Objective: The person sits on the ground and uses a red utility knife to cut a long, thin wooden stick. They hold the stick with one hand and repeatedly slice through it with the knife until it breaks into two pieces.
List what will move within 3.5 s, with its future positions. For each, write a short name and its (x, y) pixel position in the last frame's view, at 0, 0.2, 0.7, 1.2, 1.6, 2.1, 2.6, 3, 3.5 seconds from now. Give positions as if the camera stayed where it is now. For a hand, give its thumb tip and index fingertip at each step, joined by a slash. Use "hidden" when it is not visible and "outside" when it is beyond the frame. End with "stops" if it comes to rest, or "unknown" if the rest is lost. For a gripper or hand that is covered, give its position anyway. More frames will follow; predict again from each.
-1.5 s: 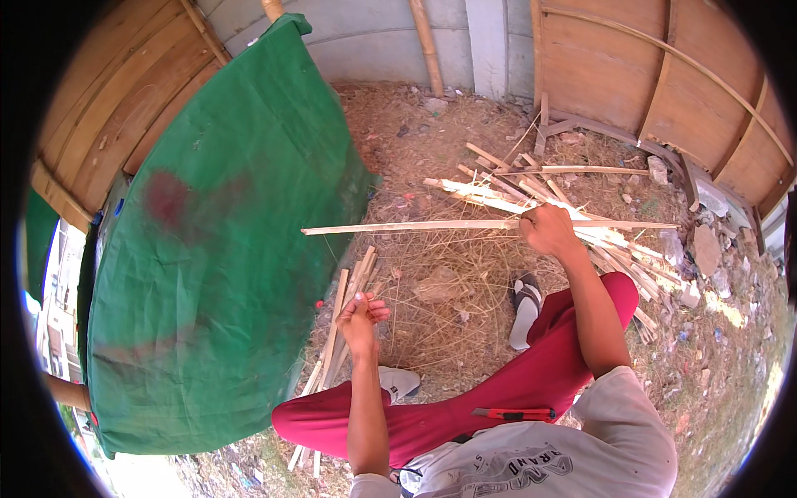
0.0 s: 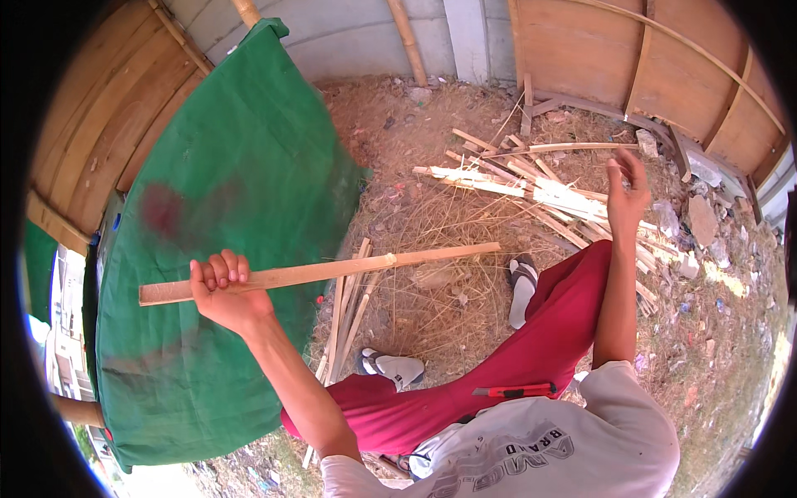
long flat bamboo stick: (346, 266) (320, 262) (298, 236) (301, 229) (307, 234) (418, 237) (449, 221) (442, 224) (321, 265)
left hand: (201, 259)/(217, 286) (144, 242)/(158, 275) (145, 153)/(149, 187) (146, 152)/(150, 187) (111, 316)/(132, 331) (239, 316)/(256, 324) (263, 317)/(269, 323) (248, 316)/(263, 325) (147, 303)/(163, 322)
right hand: (598, 178)/(597, 167) (627, 304)/(633, 306) (564, 394)/(571, 395) (570, 378)/(575, 383) (641, 266)/(651, 267) (478, 196)/(475, 203) (480, 203)/(486, 194) (477, 208)/(481, 199) (624, 253)/(635, 243)

